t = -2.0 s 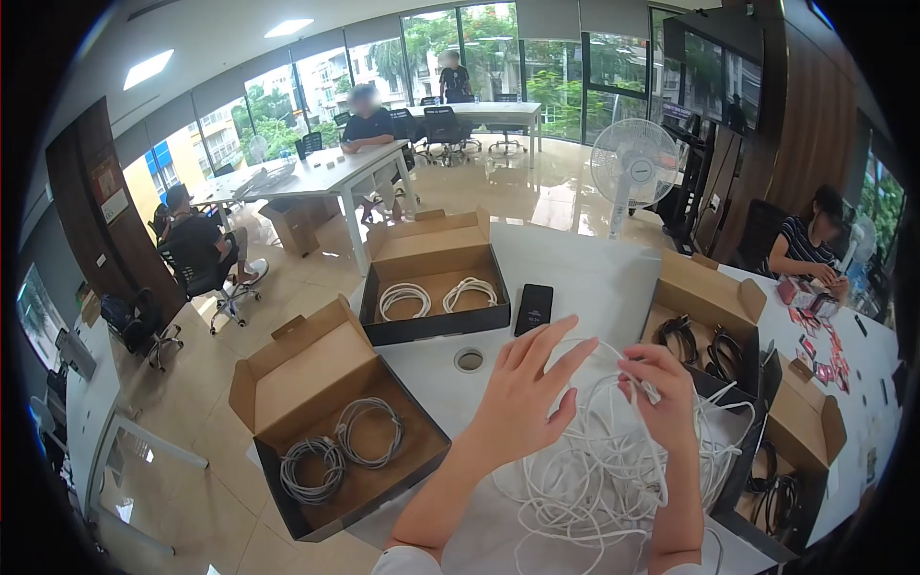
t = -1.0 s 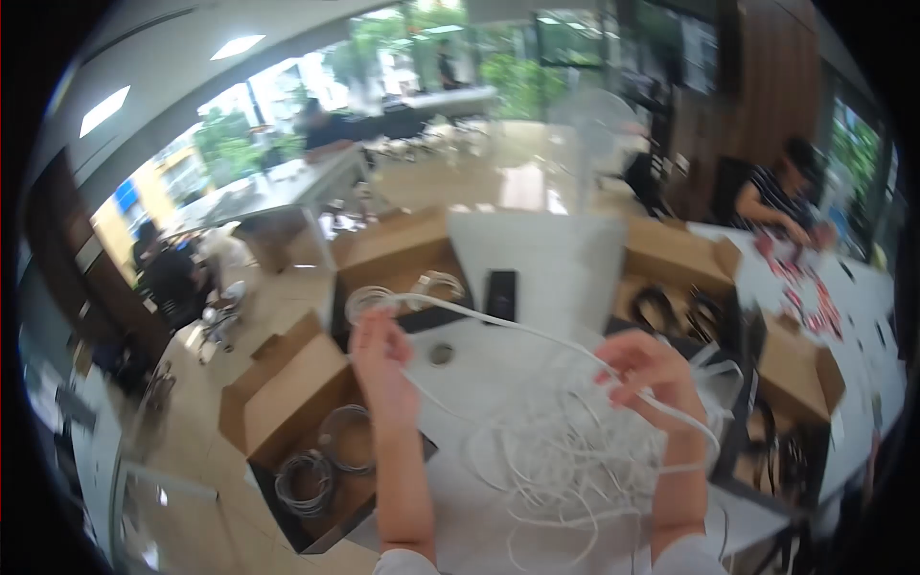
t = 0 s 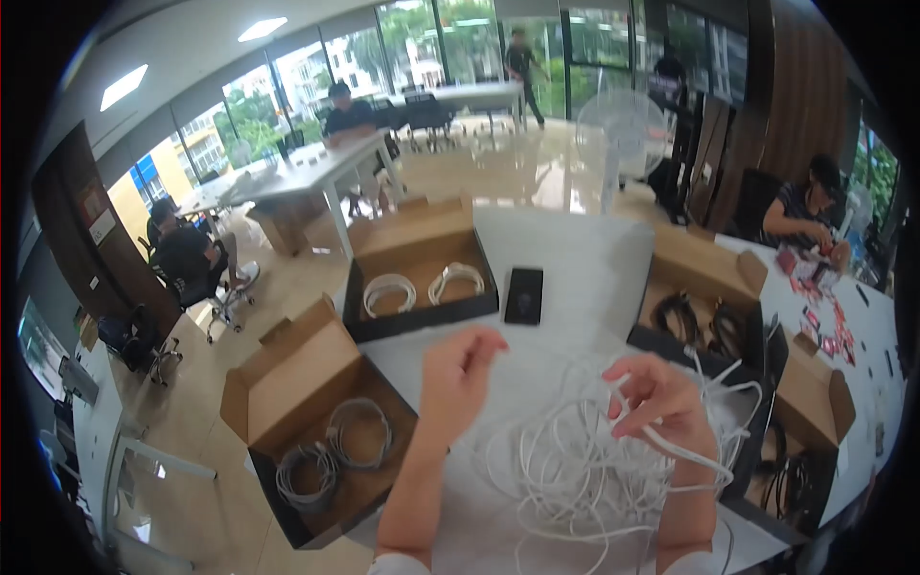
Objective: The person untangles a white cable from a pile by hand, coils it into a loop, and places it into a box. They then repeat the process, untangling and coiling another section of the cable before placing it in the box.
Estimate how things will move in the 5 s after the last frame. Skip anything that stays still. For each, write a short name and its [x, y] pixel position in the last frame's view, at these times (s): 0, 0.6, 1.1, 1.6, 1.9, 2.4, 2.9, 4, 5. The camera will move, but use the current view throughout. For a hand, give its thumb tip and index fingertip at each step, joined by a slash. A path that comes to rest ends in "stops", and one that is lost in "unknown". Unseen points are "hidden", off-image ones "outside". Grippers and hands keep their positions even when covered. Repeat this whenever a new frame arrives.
white cable: [604, 374] [596, 327] [622, 367] [600, 253] [574, 254] [522, 344] [583, 366] [609, 347] [603, 333]
left hand: [493, 337]/[496, 348] [484, 343]/[484, 336] [590, 397]/[592, 376] [485, 323]/[493, 334] [474, 325]/[481, 332] [471, 323]/[475, 330] [504, 331]/[519, 335] [571, 359]/[591, 353] [543, 350]/[554, 336]
right hand: [621, 430]/[618, 430] [660, 360]/[650, 349] [638, 349]/[632, 328] [665, 341]/[663, 312] [657, 340]/[667, 306] [614, 393]/[611, 371] [697, 319]/[692, 311] [659, 336]/[661, 330] [686, 341]/[682, 354]

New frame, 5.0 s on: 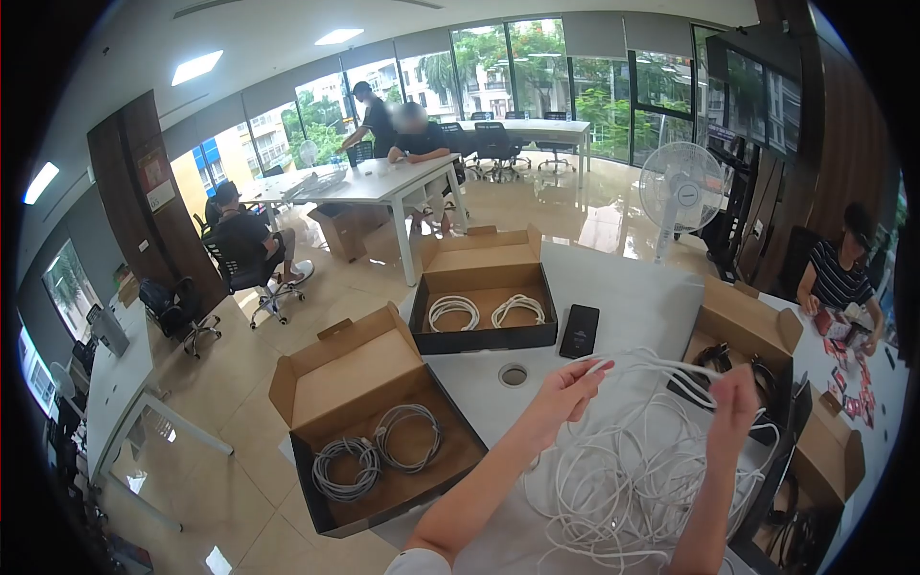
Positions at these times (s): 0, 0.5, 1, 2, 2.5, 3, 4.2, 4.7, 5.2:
white cable: [654, 367] [677, 376] [657, 367] [649, 316] [660, 335] [663, 303] [649, 374] [622, 353] [611, 378]
left hand: [602, 375]/[612, 366] [606, 407]/[614, 420] [569, 363]/[580, 373] [541, 344]/[573, 371] [600, 442]/[604, 439] [590, 368]/[600, 359] [639, 428]/[662, 393] [654, 429]/[655, 386] [634, 399]/[645, 377]
right hand: [721, 379]/[717, 391] [782, 366]/[773, 375] [800, 374]/[790, 375] [730, 377]/[715, 385] [719, 391]/[706, 395] [718, 385]/[710, 383] [731, 369]/[697, 371] [672, 399]/[667, 392] [660, 404]/[667, 385]

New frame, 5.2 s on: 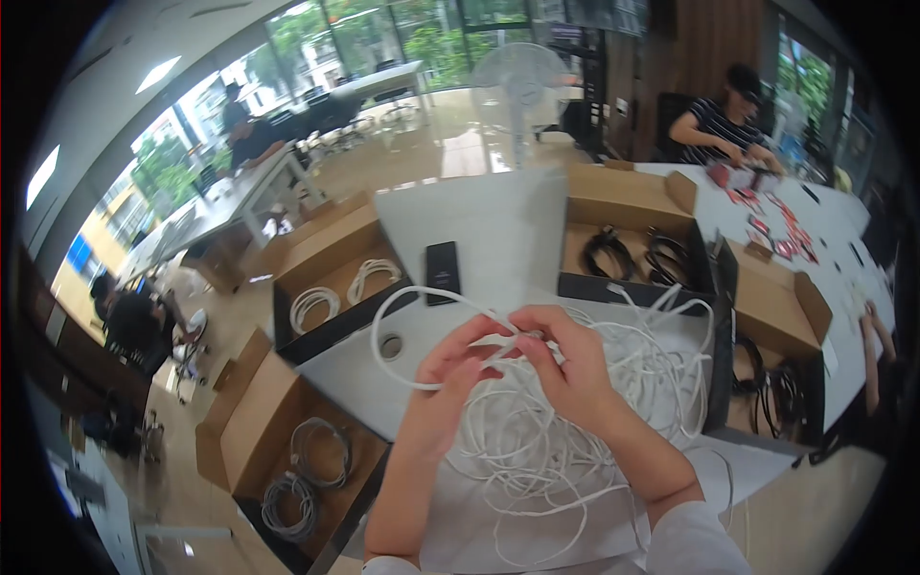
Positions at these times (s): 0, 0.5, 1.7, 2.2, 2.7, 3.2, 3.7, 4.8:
white cable: [438, 338] [478, 312] [602, 319] [588, 250] [500, 346] [499, 381] [446, 337] [576, 277]
left hand: [472, 356]/[488, 317] [484, 350]/[493, 314] [573, 391]/[573, 370] [534, 400]/[540, 396] [436, 360]/[439, 341] [450, 395]/[465, 384] [422, 336]/[431, 334] [543, 397]/[544, 343]
right hand: [519, 345]/[517, 319] [546, 319]/[561, 278] [610, 296]/[597, 283] [632, 277]/[636, 268] [555, 341]/[540, 315] [532, 346]/[496, 339] [564, 306]/[560, 269] [657, 263]/[650, 305]

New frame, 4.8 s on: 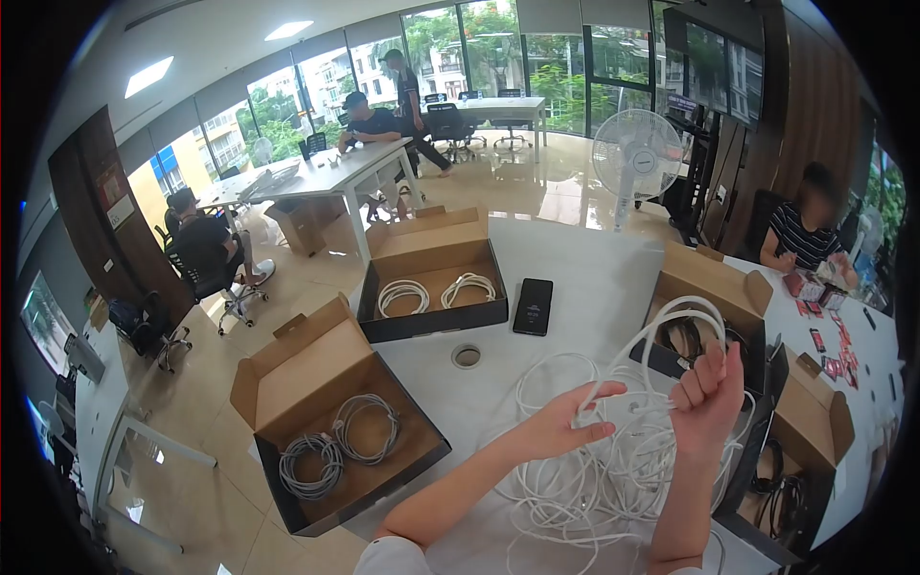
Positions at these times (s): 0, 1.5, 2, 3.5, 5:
white cable: [668, 338] [602, 381] [594, 388] [594, 402] hidden
left hand: [611, 431]/[625, 387] [555, 366]/[581, 351] [568, 383]/[579, 343] [590, 404]/[567, 339] unknown
right hand: [732, 342]/[718, 374] [633, 386]/[615, 369] [627, 380]/[605, 380] [597, 416]/[596, 394] unknown

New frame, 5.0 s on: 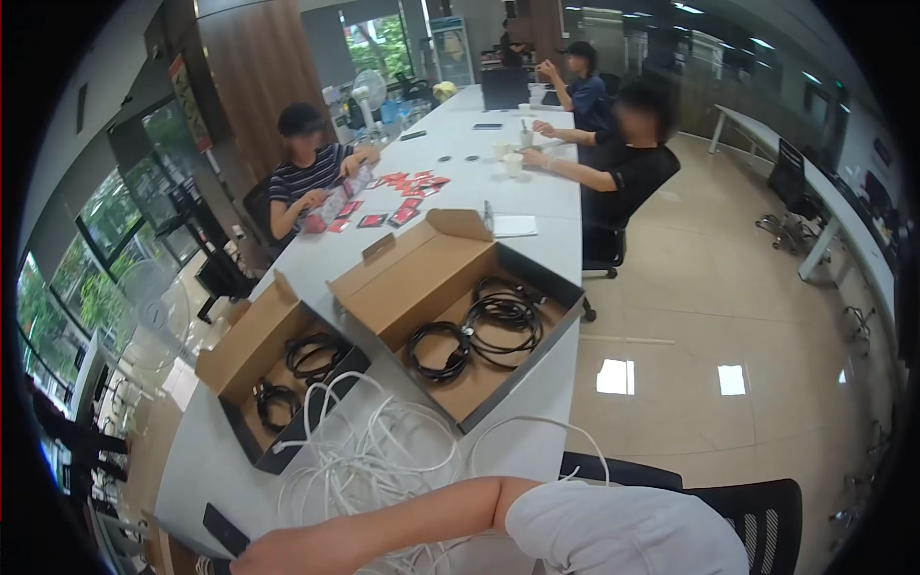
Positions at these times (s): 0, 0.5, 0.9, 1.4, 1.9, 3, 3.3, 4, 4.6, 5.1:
white cable: hidden hidden hidden outside outside outside [214, 550] outside outside outside

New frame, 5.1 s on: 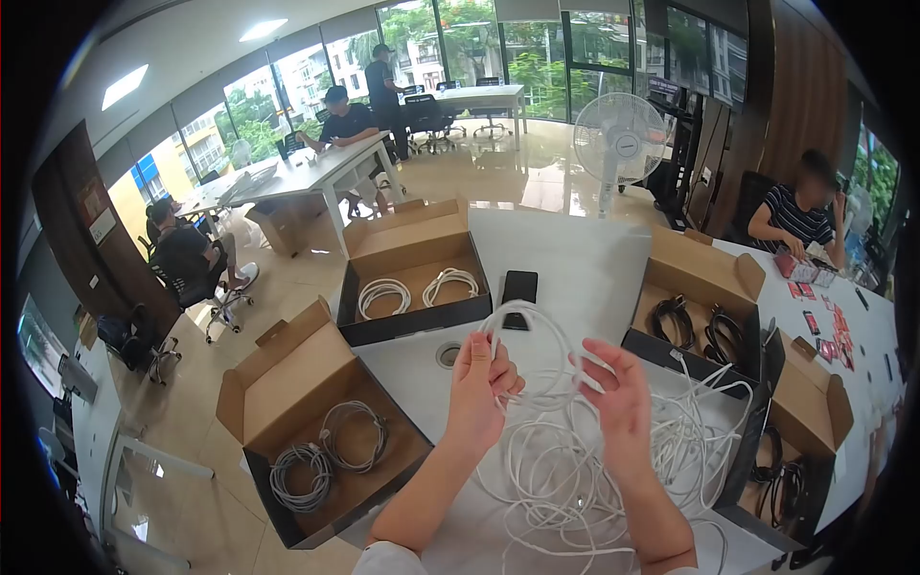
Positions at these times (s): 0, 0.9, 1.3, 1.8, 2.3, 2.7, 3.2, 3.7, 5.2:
white cable: [529, 352] [591, 392] [588, 394] [446, 320] [342, 322] [403, 324] [453, 335] [582, 389] [626, 391]
left hand: [478, 335]/[499, 351] [551, 373]/[558, 411] [556, 368]/[564, 400] [394, 320]/[406, 351] [290, 337]/[309, 366] [335, 327]/[357, 362] [390, 336]/[409, 376] [529, 355]/[528, 393] [549, 430]/[518, 337]
right hand: [591, 399]/[605, 342] [629, 347]/[604, 364] [618, 353]/[607, 350] [572, 391]/[572, 370] [727, 323]/[716, 329] [784, 332]/[777, 322] [562, 415]/[546, 399] [636, 367]/[610, 354] [658, 371]/[645, 358]

